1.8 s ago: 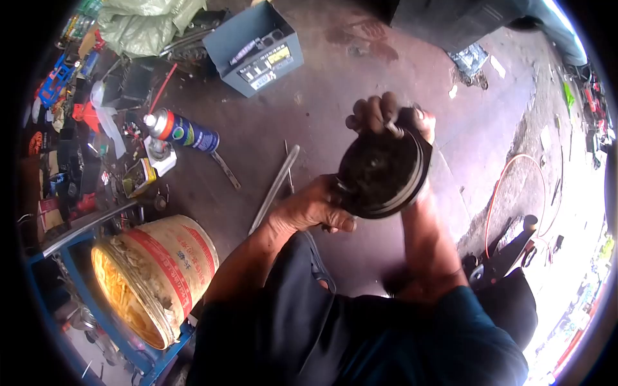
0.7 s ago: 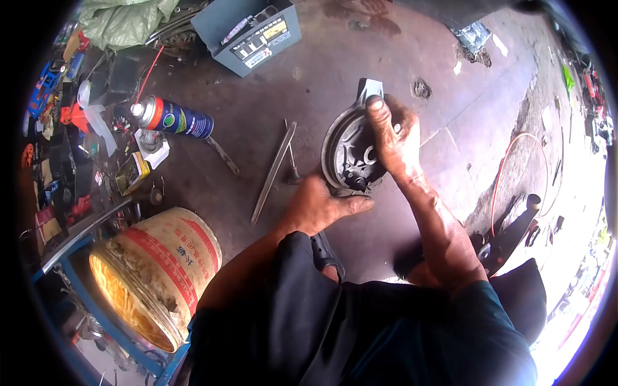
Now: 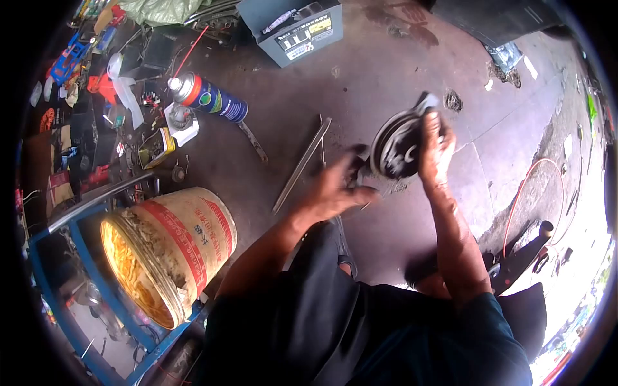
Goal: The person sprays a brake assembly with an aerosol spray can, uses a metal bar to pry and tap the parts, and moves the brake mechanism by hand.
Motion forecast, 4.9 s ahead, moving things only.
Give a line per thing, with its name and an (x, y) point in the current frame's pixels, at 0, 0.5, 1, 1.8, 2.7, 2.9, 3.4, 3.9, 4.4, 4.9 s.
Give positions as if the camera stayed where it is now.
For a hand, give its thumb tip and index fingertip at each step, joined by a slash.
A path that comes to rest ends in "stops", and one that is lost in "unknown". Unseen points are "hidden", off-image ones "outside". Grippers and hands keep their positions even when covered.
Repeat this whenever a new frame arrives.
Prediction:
round metal drum brake assembly: (399, 145) (461, 108) (468, 93) (485, 114) (477, 92) (489, 105) (469, 126) (442, 138) (436, 131) (414, 124)
long flat metal bar: (301, 165) (305, 149) hidden (41, 111) (414, 99) (335, 95) (311, 191) stops
left hand: (370, 188)/(359, 153) (292, 192)/(284, 179) (123, 93)/(164, 92) (270, 89)/(286, 123) (390, 170)/(382, 188) (347, 163)/(343, 173) (305, 208)/(288, 195) (417, 159)/(413, 158) (406, 142)/(406, 151) (383, 179)/(365, 130)
right hand: (431, 108)/(421, 110) (500, 96)/(480, 90) (509, 81)/(503, 84) (535, 117)/(517, 103) (537, 115)/(509, 89) (534, 114)/(515, 93) (500, 113)/(483, 106) (466, 109)/(442, 114) (456, 102)/(437, 108) (450, 108)/(422, 109)

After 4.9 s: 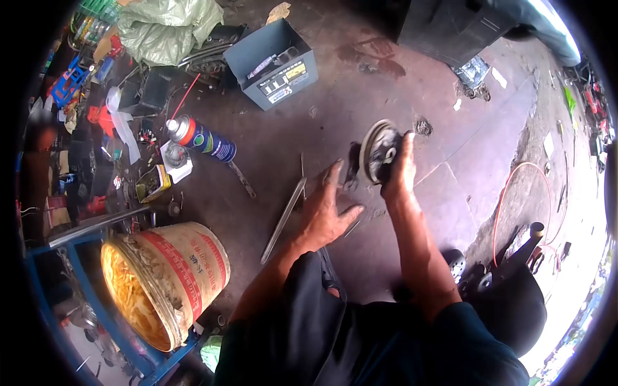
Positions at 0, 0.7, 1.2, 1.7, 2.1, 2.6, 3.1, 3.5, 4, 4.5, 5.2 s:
round metal drum brake assembly: (381, 152) (342, 156) (344, 163) (369, 145) (370, 145) (377, 135) (390, 126) (385, 129) (363, 145) (359, 157) (387, 167)
long flat metal bar: (283, 220) (283, 220) (283, 220) (283, 220) (291, 154) (227, 61) (273, 130) (315, 152) (287, 236) stops
blue aerosol spray can with red straw: (203, 140) (203, 140) (203, 140) (203, 140) (203, 140) (203, 140) (203, 140) (203, 140) (203, 140) (205, 135) (341, 116)
left hand: (355, 204)/(335, 162) (298, 163)/(317, 166) (294, 155)/(309, 168) (274, 251)/(265, 236) (276, 207)/(274, 207) (264, 141)/(266, 153) (265, 167)/(270, 186) (293, 208)/(290, 219) (260, 232)/(233, 229) (204, 126)/(157, 123) (293, 144)/(301, 69)
right hand: (412, 133)/(389, 137) (363, 163)/(367, 131) (358, 171)/(361, 163) (379, 150)/(380, 146) (380, 153)/(380, 145) (388, 143)/(389, 134) (406, 145)/(405, 133) (403, 146)/(402, 131) (381, 159)/(378, 149) (378, 167)/(374, 158) (400, 180)/(397, 173)

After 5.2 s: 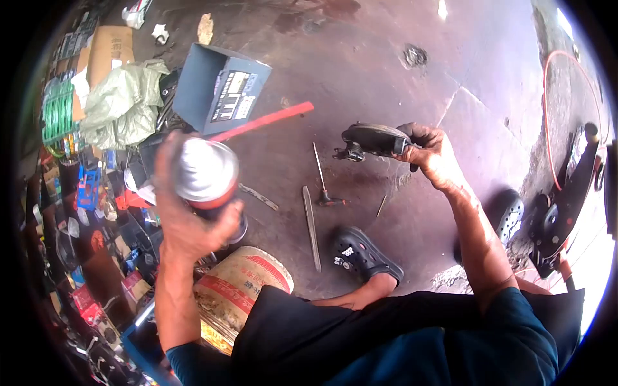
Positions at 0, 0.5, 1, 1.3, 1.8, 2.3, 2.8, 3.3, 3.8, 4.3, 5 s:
round metal drum brake assembly: (375, 140) (391, 142) (386, 147) (384, 148) (381, 151) (380, 152) (380, 152) (380, 153) (379, 153) (383, 164) (375, 166)
blue aerosol spray can with red straw: (212, 188) (317, 190) (327, 189) (327, 193) (325, 195) (324, 197) (323, 198) (322, 198) (322, 200) (287, 219) (313, 207)
left hand: (230, 200)/(178, 139) (309, 202)/(321, 148) (315, 199)/(333, 150) (317, 202)/(335, 153) (315, 203)/(334, 155) (312, 205)/(329, 159) (310, 205)/(329, 159) (308, 204)/(328, 159) (309, 206)/(327, 159) (287, 220)/(291, 170) (306, 209)/(316, 168)
right hand: (395, 151)/(393, 141) (409, 154)/(403, 141) (406, 161)/(399, 145) (406, 163)/(397, 146) (405, 165)/(395, 148) (398, 165)/(394, 148) (398, 166)/(393, 150) (398, 168)/(393, 150) (403, 166)/(393, 150) (407, 181)/(397, 162) (401, 184)/(390, 164)

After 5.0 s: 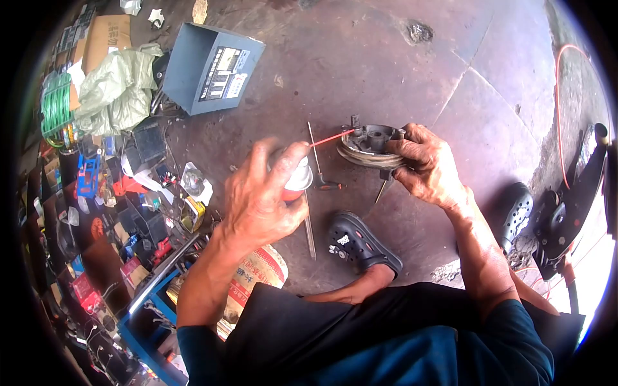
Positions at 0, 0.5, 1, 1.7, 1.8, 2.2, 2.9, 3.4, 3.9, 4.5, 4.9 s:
blue aerosol spray can with red straw: (292, 190) (293, 186) (293, 186) (294, 187) (294, 187) (294, 187) (294, 186) (294, 186) (294, 185) (254, 200) (181, 189)

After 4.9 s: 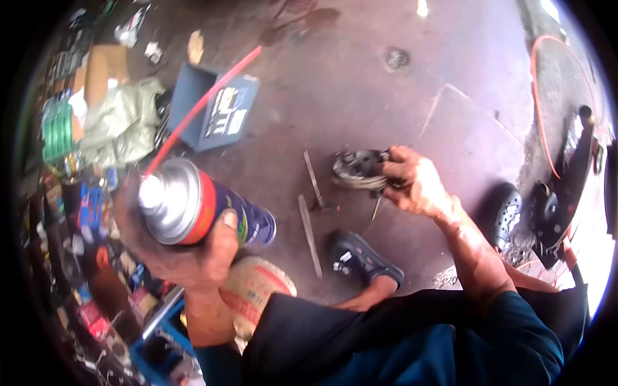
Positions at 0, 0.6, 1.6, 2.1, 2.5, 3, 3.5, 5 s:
blue aerosol spray can with red straw: (208, 208) (290, 204) (290, 208) (292, 207) (291, 207) (292, 207) (292, 206) (210, 197)
left hand: (239, 205)/(197, 164) (301, 205)/(301, 158) (301, 206)/(304, 161) (301, 205)/(306, 160) (301, 204)/(304, 160) (302, 204)/(306, 160) (301, 204)/(304, 160) (209, 186)/(166, 179)

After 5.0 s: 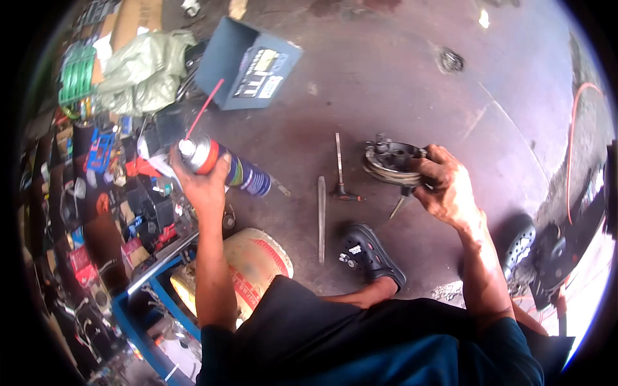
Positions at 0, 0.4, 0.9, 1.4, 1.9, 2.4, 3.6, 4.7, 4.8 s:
round metal drum brake assembly: (396, 164) (410, 162) (407, 178) (401, 170) (393, 193) (387, 168) (360, 167) (382, 161) (373, 168)
long flat metal bar: (322, 219) (322, 219) (322, 219) (322, 219) (316, 213) (251, 157) (190, 162) (253, 128) (266, 120)
blue aerosol spray can with red straw: (227, 167) (222, 149) stops
left hand: (228, 156)/(181, 141) (209, 143)/(177, 154) (237, 184)/(215, 190) (328, 235)/(315, 231) (320, 244)/(314, 242) (271, 225)/(270, 214) (250, 216)/(258, 216) (284, 178)/(285, 161) (285, 174)/(287, 154)
right hand: (422, 186)/(412, 164) (435, 182)/(425, 158) (421, 186)/(437, 153) (411, 189)/(414, 172) (412, 200)/(406, 193) (394, 173)/(401, 158) (387, 171)/(368, 153) (397, 149)/(389, 155) (388, 158)/(380, 165)

